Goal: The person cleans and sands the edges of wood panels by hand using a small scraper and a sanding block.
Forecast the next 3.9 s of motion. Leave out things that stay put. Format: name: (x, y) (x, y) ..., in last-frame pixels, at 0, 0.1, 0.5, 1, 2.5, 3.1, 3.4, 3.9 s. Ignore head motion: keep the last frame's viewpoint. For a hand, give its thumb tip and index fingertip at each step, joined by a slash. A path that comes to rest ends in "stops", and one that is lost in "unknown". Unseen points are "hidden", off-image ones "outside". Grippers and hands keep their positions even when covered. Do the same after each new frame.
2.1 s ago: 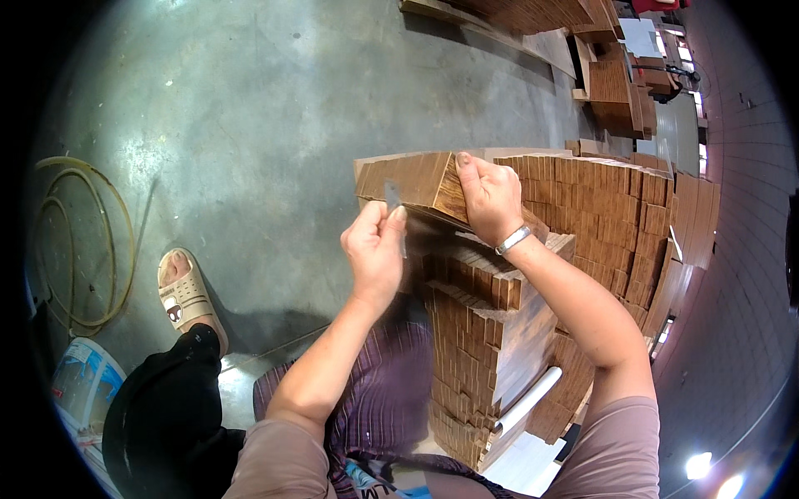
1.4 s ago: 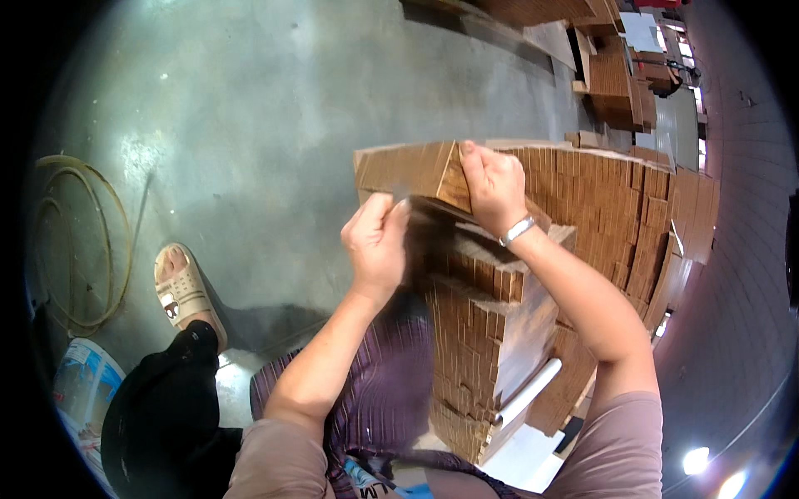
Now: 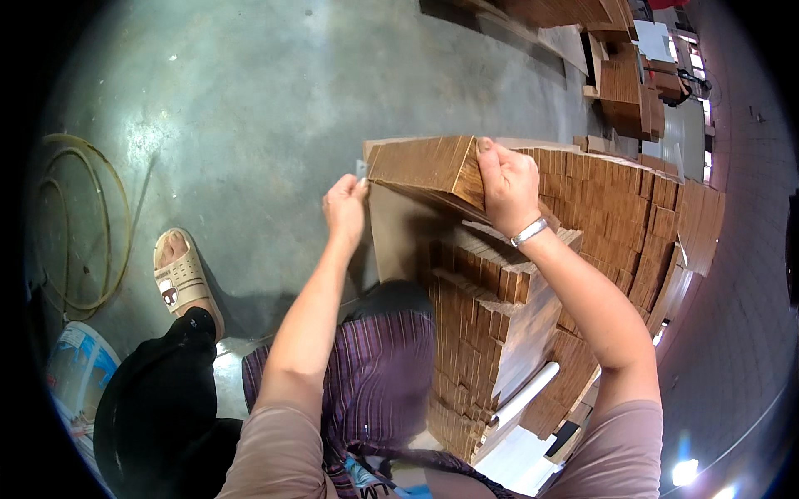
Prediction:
small metal scraper blade: (361, 171) (354, 177) (362, 174) (367, 181) (404, 180) (390, 181) (384, 182) (383, 177)
left hand: (370, 185)/(361, 197) (358, 186)/(349, 198) (363, 183)/(354, 199) (373, 186)/(362, 198) (414, 192)/(405, 208) (403, 196)/(396, 213) (394, 192)/(386, 211) (383, 187)/(374, 202)

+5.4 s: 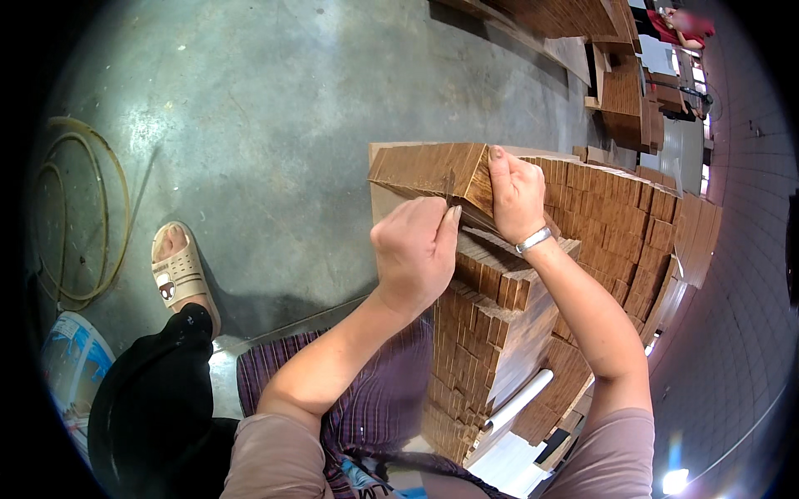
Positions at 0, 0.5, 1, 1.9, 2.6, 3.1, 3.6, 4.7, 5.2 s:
small metal scraper blade: (449, 191) (443, 186) (437, 181) (425, 188) (419, 203) (359, 174) (349, 175) (382, 219) (425, 199)
left hand: (458, 214)/(445, 222) (483, 239)/(477, 237) (462, 200)/(447, 182) (434, 194)/(436, 182) (427, 204)/(430, 177) (378, 170)/(374, 184) (365, 175)/(371, 182) (374, 217)/(364, 221) (445, 195)/(441, 173)

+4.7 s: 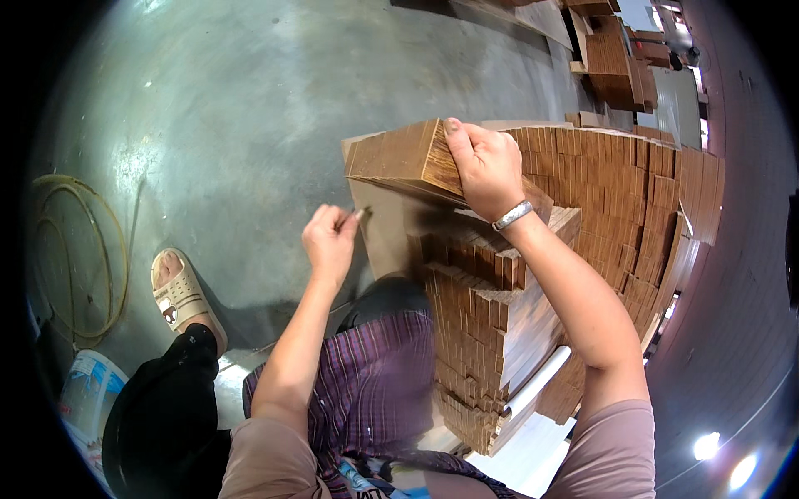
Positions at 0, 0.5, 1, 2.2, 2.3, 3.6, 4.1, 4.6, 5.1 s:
small metal scraper blade: (365, 215) (391, 187) (386, 183) (379, 174) (379, 173) (390, 177) (345, 178) (353, 171) (338, 184)
left hand: (356, 214)/(346, 220) (413, 181)/(403, 158) (405, 175)/(397, 164) (389, 191)/(391, 199) (390, 194)/(391, 202) (383, 187)/(384, 202) (351, 189)/(354, 202) (345, 179)/(346, 196) (338, 186)/(341, 199)

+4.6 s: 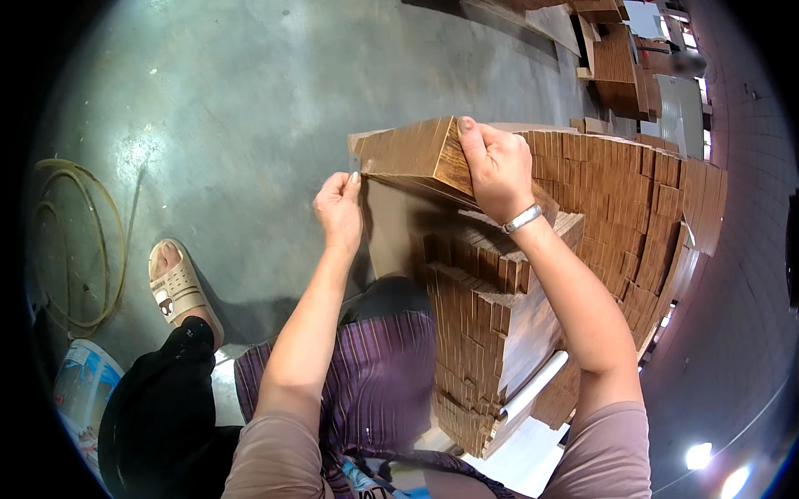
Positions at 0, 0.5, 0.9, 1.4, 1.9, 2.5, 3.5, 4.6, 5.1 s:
small metal scraper blade: (356, 167) (340, 180) (369, 166) (417, 186) (407, 171) (397, 170) (332, 172) (335, 176) (363, 176)
left hand: (347, 175)/(348, 192) (340, 182)/(343, 195) (371, 177)/(367, 192) (418, 193)/(405, 207) (402, 185)/(395, 205) (391, 182)/(385, 207) (330, 183)/(331, 197) (354, 182)/(347, 167) (377, 177)/(368, 164)

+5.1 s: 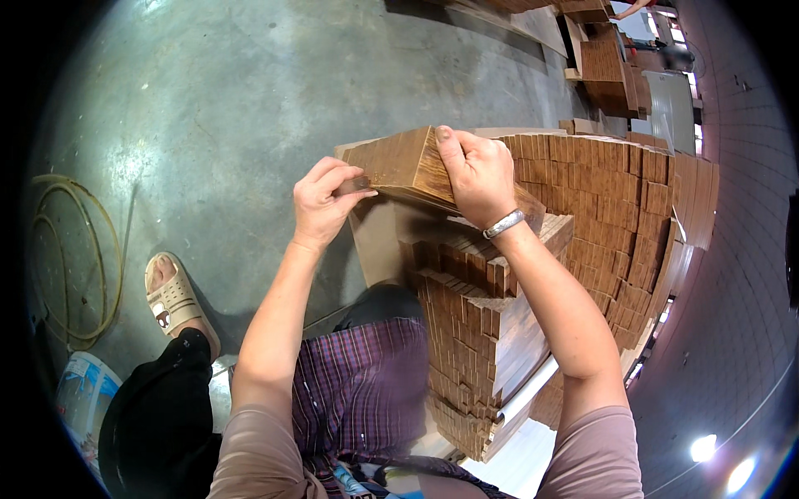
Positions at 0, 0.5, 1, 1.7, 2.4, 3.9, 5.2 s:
bundle of brown wood panels: (422, 168) (423, 168) (421, 168) (422, 171) (425, 182) (423, 179) (441, 188)
small metal scraper blade: (352, 186) (360, 189) (337, 185) (389, 226) hidden hidden hidden
left hand: (365, 187)/(357, 175) (366, 187)/(371, 171) (353, 180)/(347, 176) (375, 243)/(383, 225) (361, 280)/(362, 272) unknown
right hand: (435, 130)/(447, 159) (436, 128)/(449, 159) (430, 128)/(445, 161) (426, 128)/(434, 151) (420, 125)/(429, 153) (421, 100)/(427, 118) (411, 119)/(416, 142)

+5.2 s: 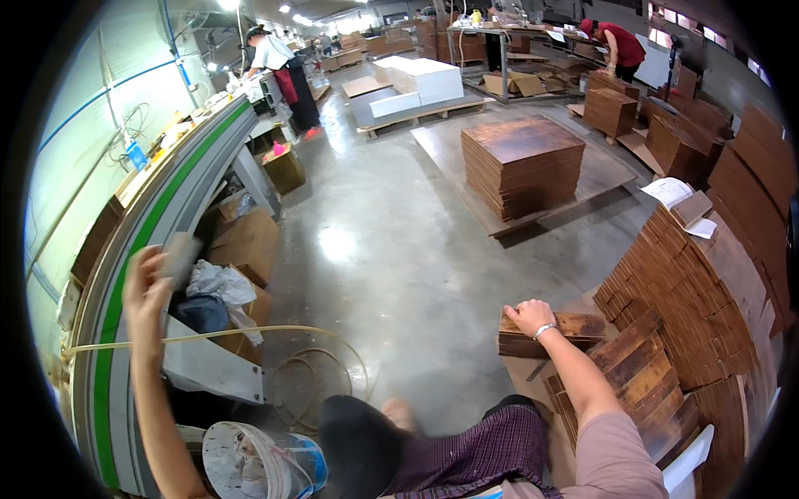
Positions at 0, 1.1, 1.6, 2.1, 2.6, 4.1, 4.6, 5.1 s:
bundle of brown wood panels: (539, 334) (521, 329) (525, 328) (526, 325) (527, 326) (528, 324) (520, 326) (527, 324)
gray sanding block: (178, 259) (499, 342) (500, 342) (501, 341) (497, 336) (507, 346) (494, 358) (506, 350)
left hand: (162, 280)/(154, 245) (504, 347)/(492, 332) (510, 346)/(491, 328) (514, 347)/(490, 326) (512, 343)/(484, 322) (514, 345)/(496, 337) (500, 356)/(487, 354) (509, 352)/(498, 346)
right hand: (507, 308)/(521, 318) (514, 308)/(529, 318) (519, 310)/(530, 316) (520, 306)/(540, 317) stops

